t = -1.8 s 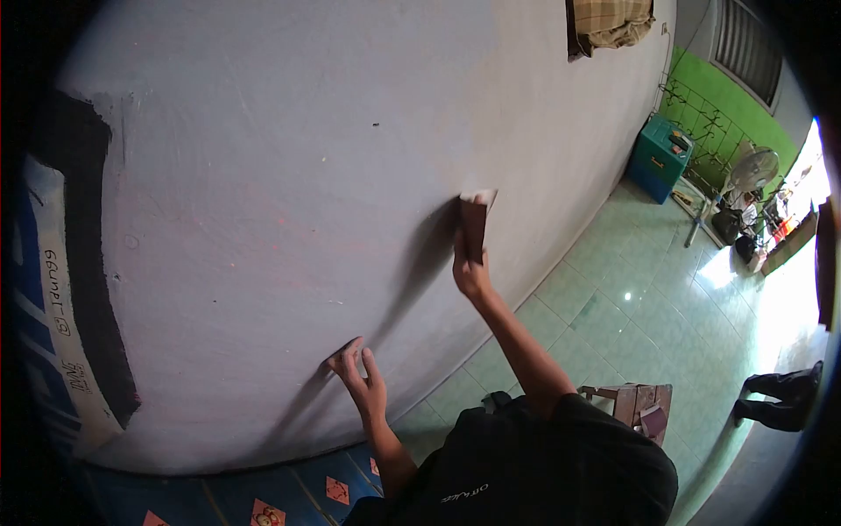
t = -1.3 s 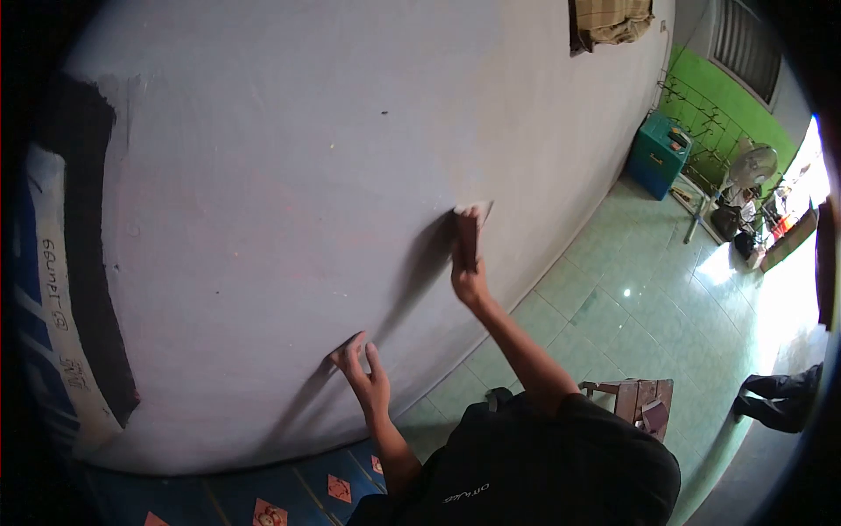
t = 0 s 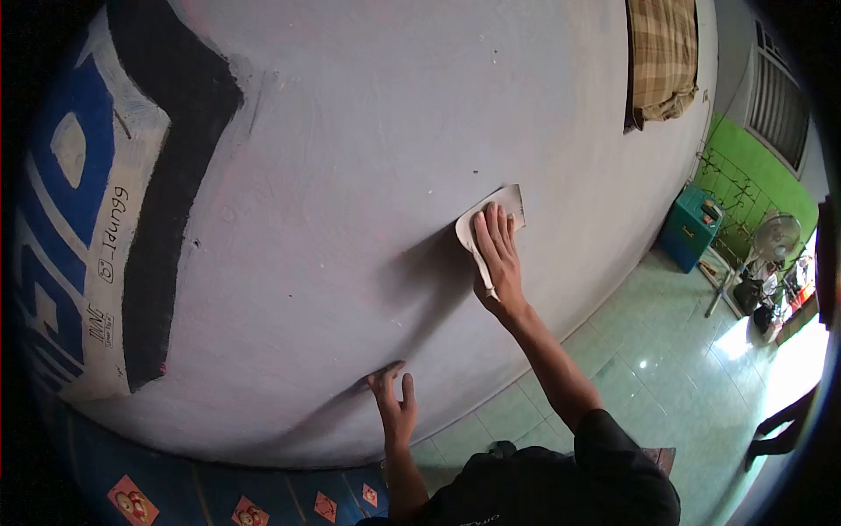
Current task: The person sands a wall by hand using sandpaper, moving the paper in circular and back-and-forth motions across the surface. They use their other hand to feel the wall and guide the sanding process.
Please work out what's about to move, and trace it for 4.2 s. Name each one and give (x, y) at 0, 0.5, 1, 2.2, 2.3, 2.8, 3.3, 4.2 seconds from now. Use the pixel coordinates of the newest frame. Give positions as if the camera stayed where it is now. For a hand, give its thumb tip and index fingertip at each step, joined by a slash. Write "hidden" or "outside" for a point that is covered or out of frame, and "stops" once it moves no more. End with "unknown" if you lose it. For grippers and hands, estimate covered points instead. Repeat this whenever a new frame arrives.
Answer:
sheet of sandpaper: (488, 226) (484, 195) (492, 138) outside outside outside hidden outside
left hand: (409, 374)/(404, 362) (409, 371)/(403, 360) (398, 375)/(395, 367) (321, 302)/(314, 292) (323, 302)/(314, 294) (321, 299)/(314, 290) (320, 299)/(314, 292) (317, 304)/(313, 301)
right hand: (478, 241)/(478, 205) (468, 222)/(473, 176) (487, 181)/(478, 117) (429, 21)/outside outside outside unknown

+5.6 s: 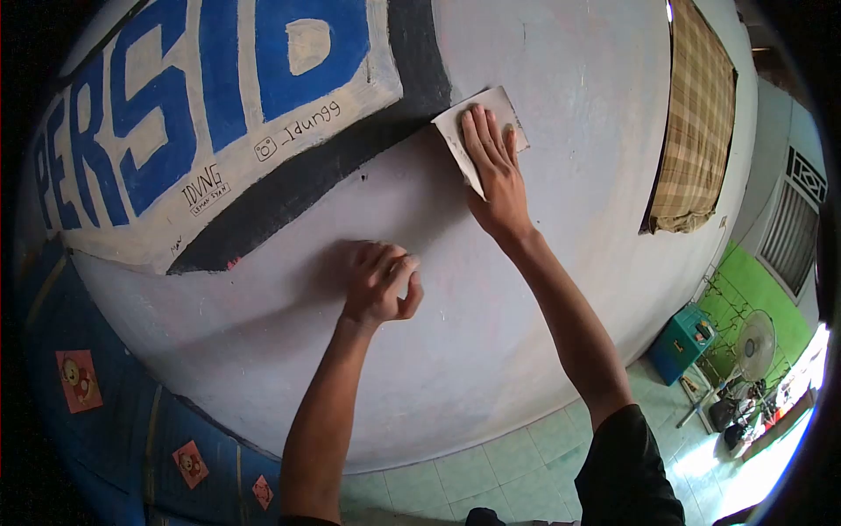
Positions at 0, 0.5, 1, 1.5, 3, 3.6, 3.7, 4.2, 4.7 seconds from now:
sheet of sandpaper: (478, 131) (483, 121) (481, 123) (482, 163) (483, 257) (488, 279) (486, 247) (443, 336) (434, 344)
left hand: (413, 272)/(414, 260) (374, 260)/(374, 245) (373, 259)/(373, 245) stops
right hand: (468, 169)/(468, 110) (471, 157)/(469, 98) (470, 162)/(470, 100) (460, 187)/(473, 139) (474, 280)/(475, 243) (476, 294)/(477, 268) (471, 269)/(472, 236) (428, 348)/(436, 319) (417, 352)/(425, 324)

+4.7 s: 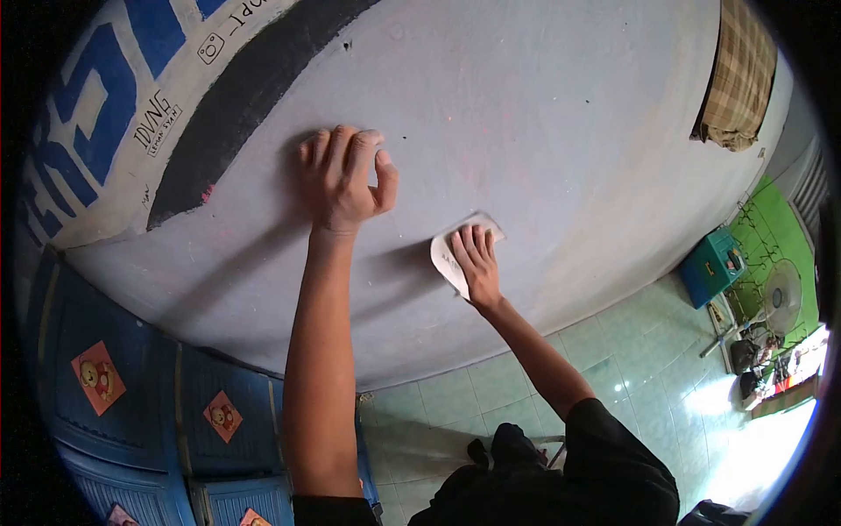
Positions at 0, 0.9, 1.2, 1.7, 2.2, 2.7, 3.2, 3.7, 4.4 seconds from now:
sheet of sandpaper: (464, 250) (462, 235) (440, 196) (437, 198) (446, 220) (434, 227) (442, 217) (423, 207) (403, 254)
left hand: (378, 143)/(375, 135) (376, 145)/(375, 134) (371, 151)/(370, 135) (368, 156)/(364, 138) (296, 199)/(307, 186) (281, 305)/(253, 299) (299, 303)/(262, 297) (298, 304)/(262, 298) (291, 309)/(257, 301)
right hand: (444, 260)/(452, 226) (448, 246)/(453, 211) (433, 218)/(429, 175) (437, 216)/(429, 175) (438, 233)/(439, 196) (415, 243)/(429, 204) (425, 225)/(438, 199) (396, 223)/(418, 183) (382, 262)/(396, 232)

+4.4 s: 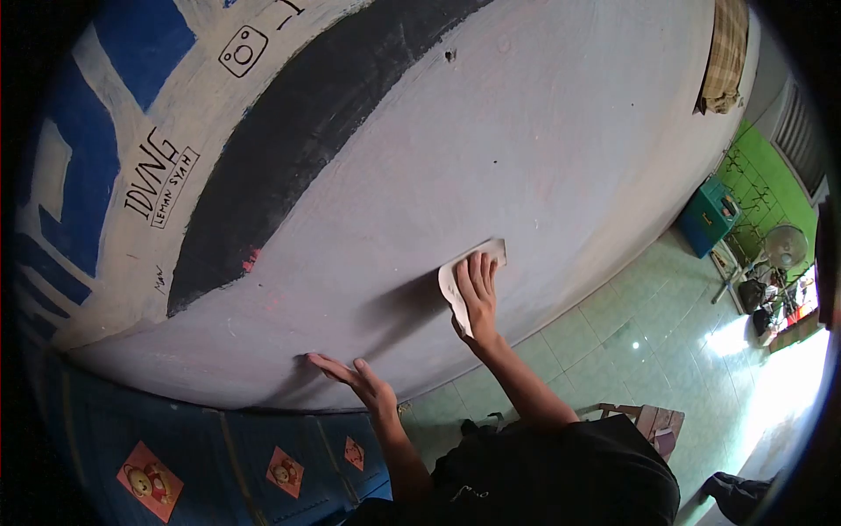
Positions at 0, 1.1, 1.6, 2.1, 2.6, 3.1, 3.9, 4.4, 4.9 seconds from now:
sheet of sandpaper: (469, 275) (464, 236) (439, 225) (460, 294) (470, 316) (502, 325) (536, 312) (567, 290) (591, 265)
right hand: (446, 286)/(457, 254) (453, 248)/(456, 210) (419, 242)/(429, 198) (444, 303)/(452, 279) (449, 312)/(470, 290) (507, 311)/(492, 301) (540, 296)/(527, 290) (563, 278)/(552, 274) (592, 255)/(578, 253)

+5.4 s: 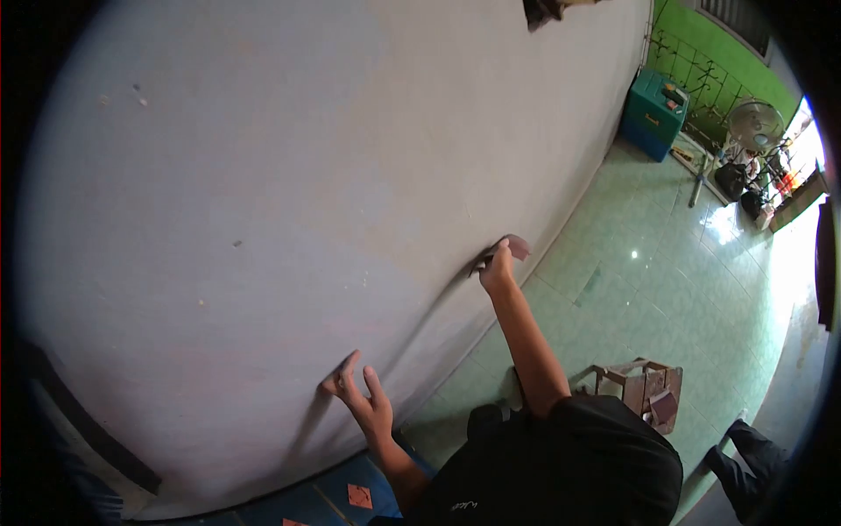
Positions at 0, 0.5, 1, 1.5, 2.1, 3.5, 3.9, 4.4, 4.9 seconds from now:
sheet of sandpaper: (506, 251) (495, 249) (497, 261) (478, 261) (450, 252) (497, 100) (496, 75) (518, 69) (530, 60)
left hand: (368, 369)/(357, 354) (368, 365)/(356, 349) (371, 370)/(358, 355) (372, 371)/(360, 355) (392, 363)/(386, 353) (499, 213)/(480, 208) (496, 222)/(472, 215) (498, 211)/(442, 228) (505, 204)/(445, 224)
right hand: (505, 232)/(482, 233) (487, 238)/(475, 225) (488, 241)/(471, 239) (462, 267)/(467, 249) (447, 265)/(432, 239) (505, 119)/(473, 82) (507, 114)/(480, 63) (519, 102)/(505, 57) (531, 90)/(519, 47)

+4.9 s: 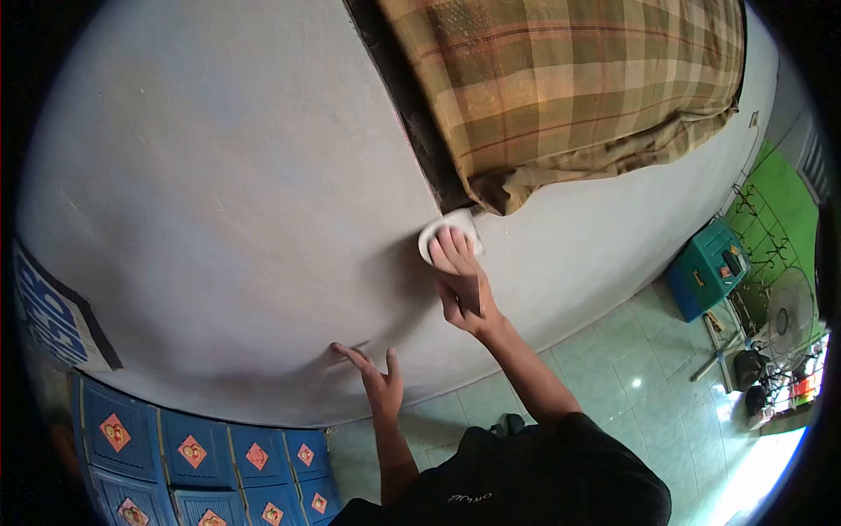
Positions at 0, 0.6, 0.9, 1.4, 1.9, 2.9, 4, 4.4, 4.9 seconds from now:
sheet of sandpaper: (451, 250) (477, 255) (483, 250) (467, 244) (388, 253) (383, 400) (357, 344) (389, 349) (362, 334)
left hand: (392, 349)/(337, 341) (389, 351)/(337, 343) (391, 348)/(339, 341) (395, 344)/(340, 341) (389, 350)/(338, 345) (385, 414)/(371, 405) (382, 325)/(357, 322) (414, 341)/(395, 334) (396, 330)/(368, 319)
right hand: (440, 279)/(431, 239) (463, 274)/(464, 237) (469, 276)/(469, 236) (460, 273)/(461, 231) (384, 292)/(371, 248) (392, 405)/(376, 394) (500, 283)/(497, 284) (495, 289)/(491, 285) (492, 292)/(491, 287)

